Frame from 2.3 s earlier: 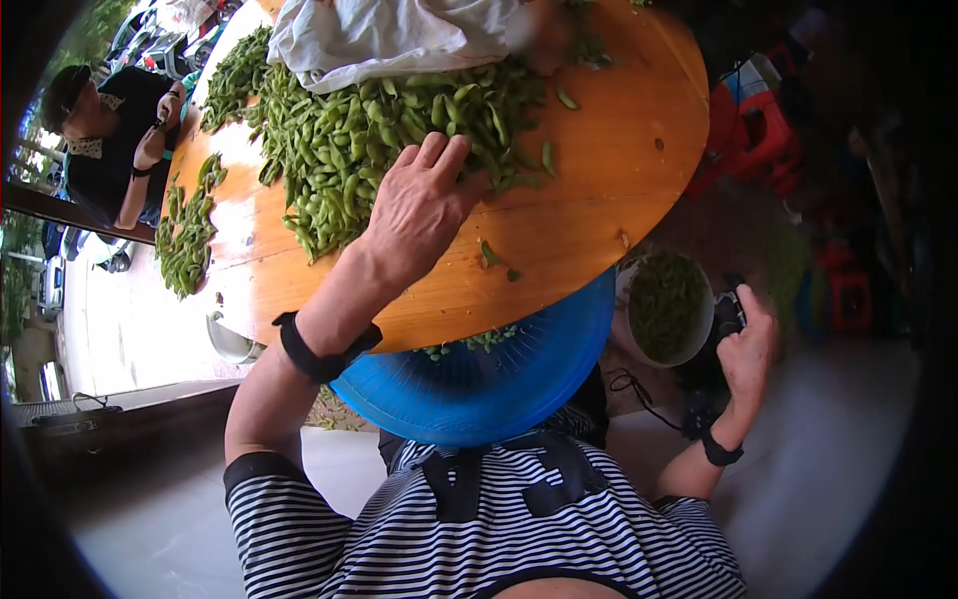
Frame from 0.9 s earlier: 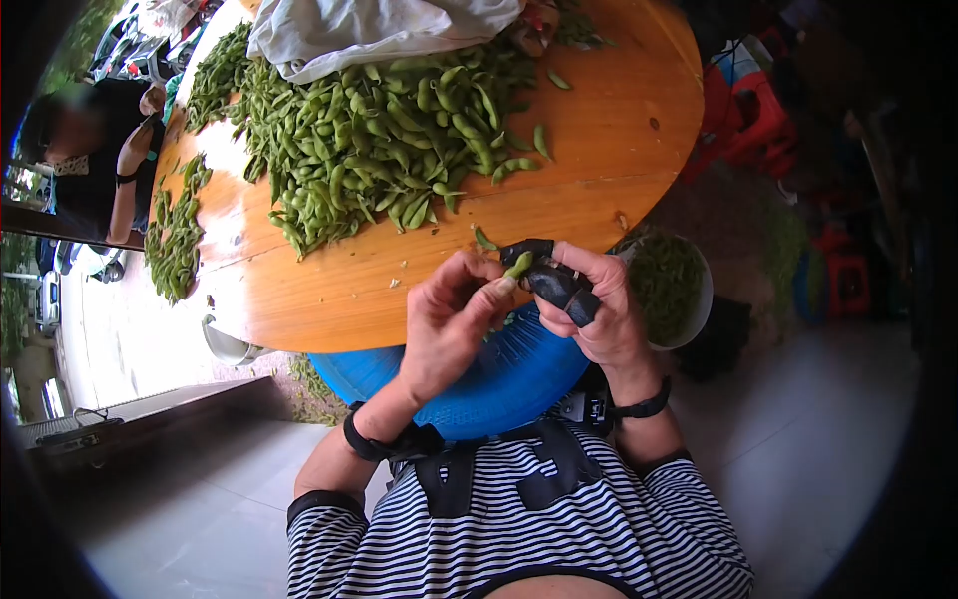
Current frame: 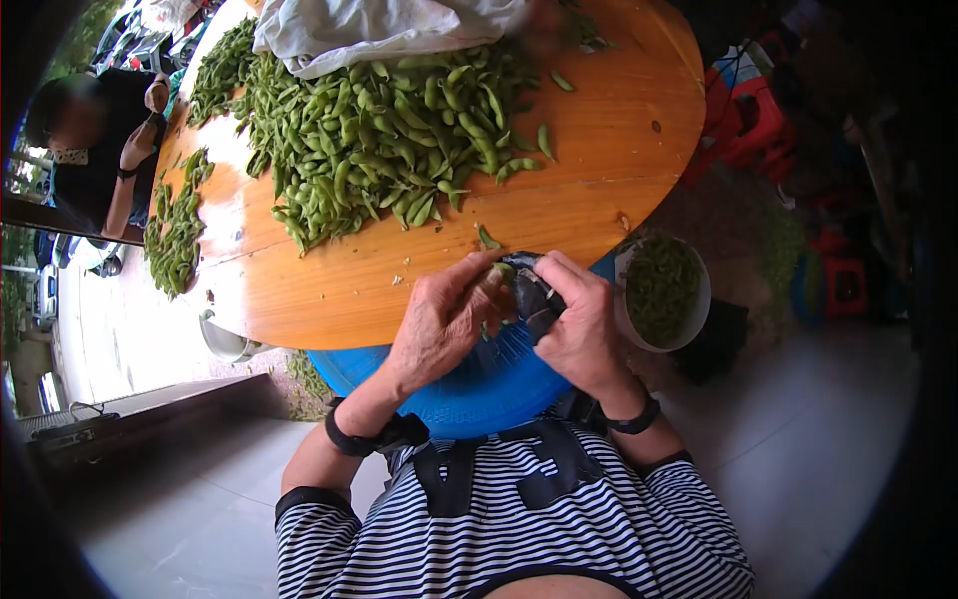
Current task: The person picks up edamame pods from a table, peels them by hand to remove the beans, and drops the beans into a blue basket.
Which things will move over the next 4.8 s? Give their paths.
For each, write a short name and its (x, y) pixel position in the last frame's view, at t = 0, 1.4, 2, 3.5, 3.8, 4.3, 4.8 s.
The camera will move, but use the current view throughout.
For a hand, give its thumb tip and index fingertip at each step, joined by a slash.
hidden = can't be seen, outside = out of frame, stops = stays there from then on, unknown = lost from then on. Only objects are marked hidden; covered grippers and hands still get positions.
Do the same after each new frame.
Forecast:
green edamame pod: (518, 166) (518, 166) (518, 166) (515, 266) (509, 295) (511, 311) (513, 326)
left hand: (496, 281)/(509, 265) (488, 269)/(501, 264) (507, 272)/(524, 275) (502, 278)/(497, 272) (490, 285)/(490, 280) (525, 306)/(509, 272) (516, 306)/(507, 313)
right hand: (528, 307)/(530, 278) (535, 302)/(538, 266) (529, 298)/(535, 263) (549, 284)/(530, 300) (553, 302)/(542, 311) (542, 324)/(544, 302) (550, 339)/(543, 321)

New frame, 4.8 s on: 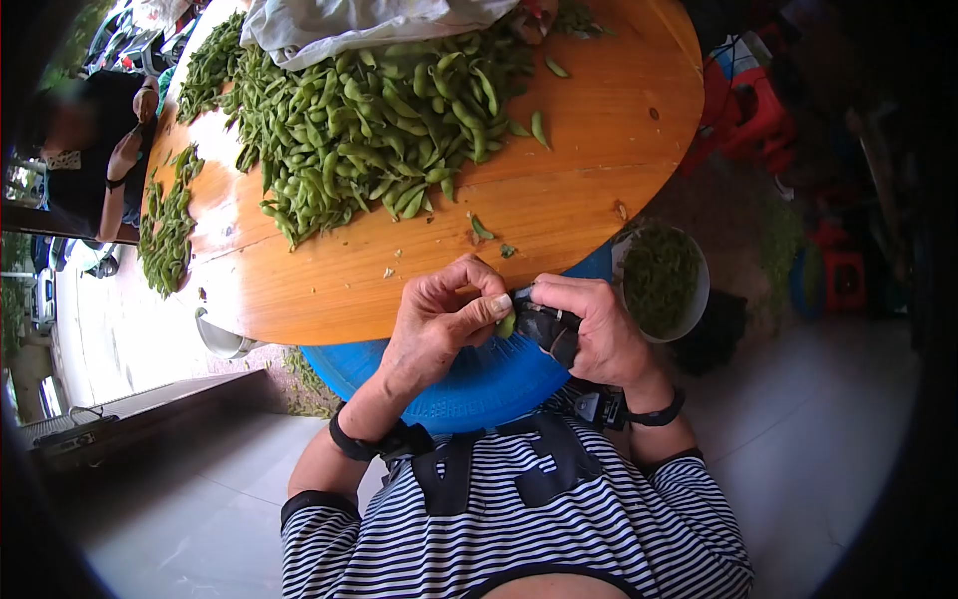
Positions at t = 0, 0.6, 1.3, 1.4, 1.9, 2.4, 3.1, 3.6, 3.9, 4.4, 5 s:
green edamame pod: (506, 320) (504, 321) (496, 336) (497, 334) (494, 307) (492, 283) (507, 268) (513, 278) (500, 267) (497, 281) (674, 247)
left hand: (509, 299)/(500, 306) (516, 300)/(503, 305) (514, 314)/(503, 315) (512, 316)/(504, 317) (516, 324)/(503, 303) (485, 289)/(506, 268) (507, 283)/(518, 253) (487, 262)/(501, 293) (471, 263)/(499, 267) (481, 274)/(503, 248) (523, 308)/(541, 299)
right hand: (546, 333)/(538, 314) (543, 346)/(536, 337) (567, 330)/(527, 336) (545, 340)/(525, 339) (536, 339)/(528, 328) (517, 323)/(518, 285) (520, 316)/(528, 277) (545, 275)/(531, 293) (518, 296)/(526, 275) (516, 312)/(525, 289) (713, 274)/(715, 249)

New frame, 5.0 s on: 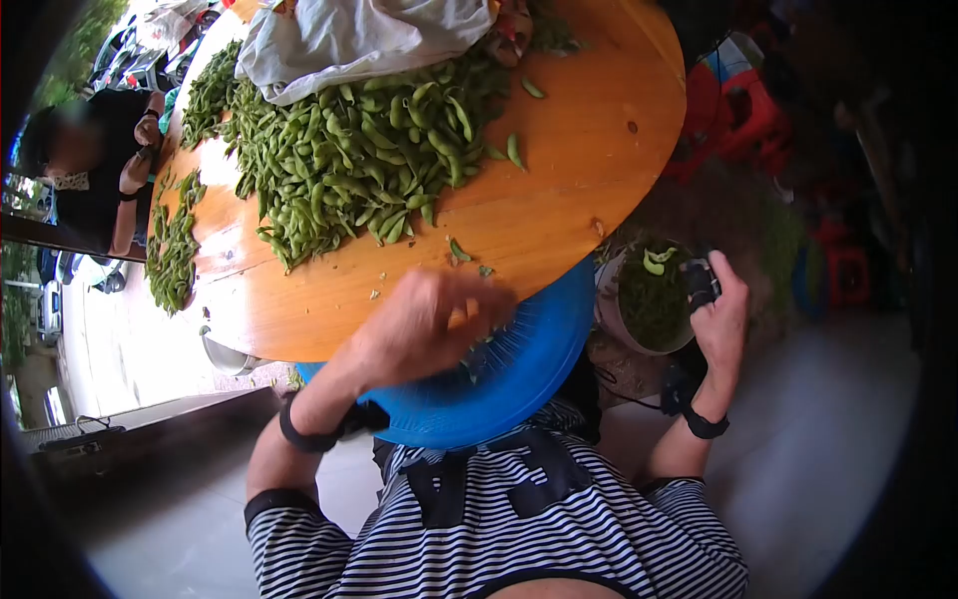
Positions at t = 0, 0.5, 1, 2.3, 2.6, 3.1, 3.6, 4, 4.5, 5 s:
green edamame pod: (515, 151) (522, 192) (530, 245) (510, 277) (495, 293) (476, 277) (495, 279) hidden hidden hidden
short green edamame pod: (533, 88) (533, 88) (533, 88) (533, 88) (533, 88) (533, 88) (533, 88) (533, 88) (507, 169) (481, 250)
left hand: (495, 327)/(512, 318) (512, 159)/(502, 142) (512, 247)/(517, 264) (487, 265)/(505, 294) (487, 287)/(489, 277) (476, 293)/(492, 286) (479, 301)/(502, 292) (477, 365)/(495, 356) (475, 354)/(490, 355) (428, 260)/(451, 263)
right hand: (698, 285)/(699, 260) (669, 276)/(666, 254) (561, 271)/(537, 276) (531, 310)/(523, 296) (527, 317)/(516, 292) (494, 328)/(492, 289) (511, 304)/(506, 301) (706, 256)/(697, 226) (533, 83)/(532, 75) (458, 278)/(451, 234)

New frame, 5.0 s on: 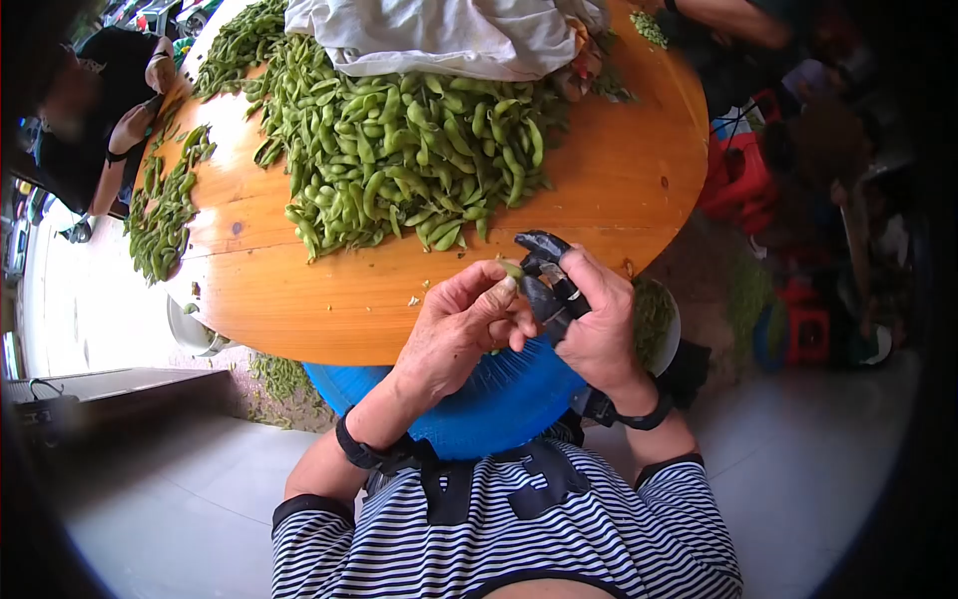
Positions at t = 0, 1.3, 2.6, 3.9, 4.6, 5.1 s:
short green edamame pod: (510, 270) (509, 314) (502, 310) hidden hidden hidden
green edamame pod: hidden hidden hidden (521, 290) (531, 306) (543, 306)
left hand: (507, 280)/(523, 285) (516, 335)/(509, 337) (516, 323)/(523, 332) (520, 302)/(517, 297) (525, 316)/(514, 317) (535, 316)/(537, 314)
right hand: (529, 300)/(534, 258) (533, 340)/(527, 321) (541, 341)/(548, 317) (554, 316)/(551, 309) (554, 332)/(553, 317) (558, 339)/(560, 322)

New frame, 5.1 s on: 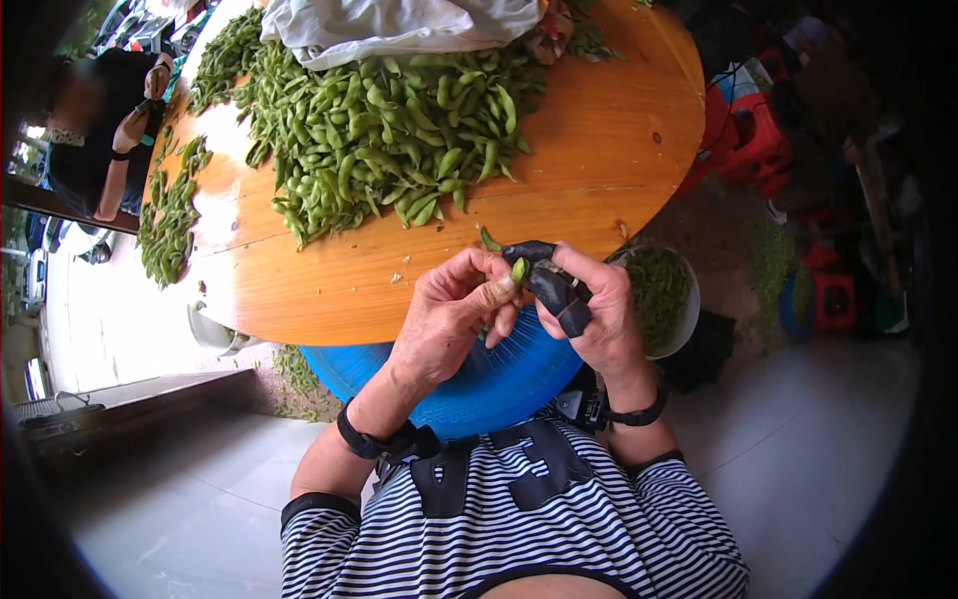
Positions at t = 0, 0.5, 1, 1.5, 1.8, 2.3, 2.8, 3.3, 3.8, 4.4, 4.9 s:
green edamame pod: (518, 271) (512, 269) (506, 287) (494, 278) (486, 269) (488, 271) hidden hidden hidden hidden hidden
green edamame pod: hidden hidden hidden hidden hidden hidden hidden (528, 224) (511, 285) (503, 278) (489, 260)
left hand: (507, 281)/(511, 280) (507, 281)/(490, 283) (511, 293)/(503, 268) (486, 277)/(499, 259) (476, 260)/(491, 260) (487, 270)/(508, 274) (475, 214)/(481, 205) (505, 247)/(511, 237) (504, 298)/(505, 295) (500, 277)/(506, 292) (497, 271)/(502, 267)
right hand: (539, 306)/(539, 287) (533, 299)/(528, 307) (527, 304)/(520, 300) (522, 308)/(515, 283) (512, 299)/(512, 267) (520, 304)/(503, 257) (714, 290)/(710, 268) (582, 278)/(573, 252) (555, 287)/(529, 293) (542, 303)/(532, 279) (509, 297)/(515, 248)

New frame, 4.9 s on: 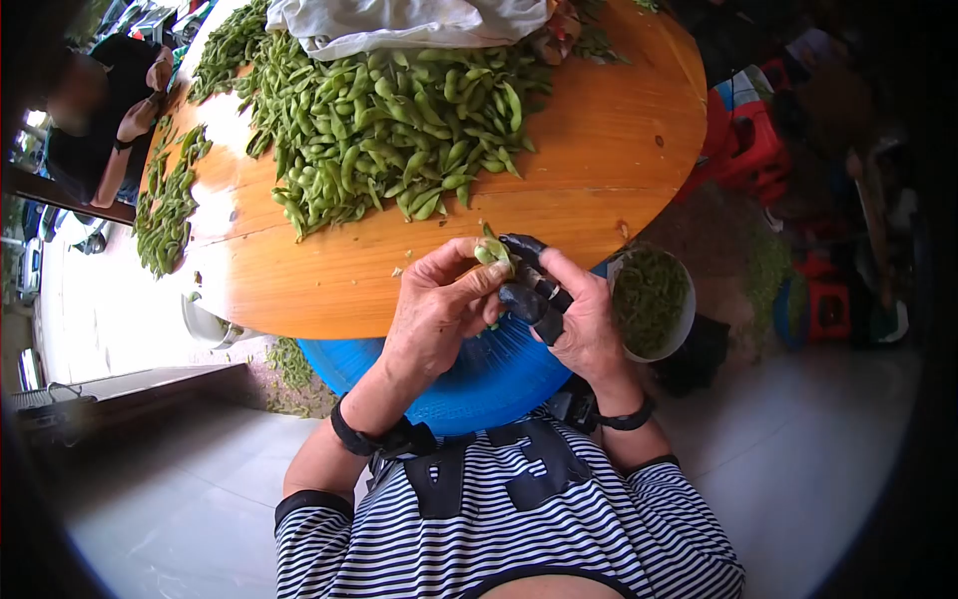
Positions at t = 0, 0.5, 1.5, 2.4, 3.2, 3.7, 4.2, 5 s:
green edamame pod: (493, 255) (490, 297) (498, 298) (507, 293) (575, 308) hidden hidden hidden
left hand: (501, 266)/(506, 262) (487, 301)/(503, 290) (507, 312)/(515, 308) (516, 301)/(523, 303) (508, 334)/(537, 321) (497, 171)/(524, 157) (521, 252)/(517, 256) (532, 276)/(525, 281)
right hand: (512, 292)/(519, 244) (527, 311)/(520, 273) (524, 299)/(518, 258) (534, 296)/(529, 258) (596, 295)/(596, 288) (677, 281)/(675, 251) (552, 277)/(539, 259) (536, 287)/(548, 265)

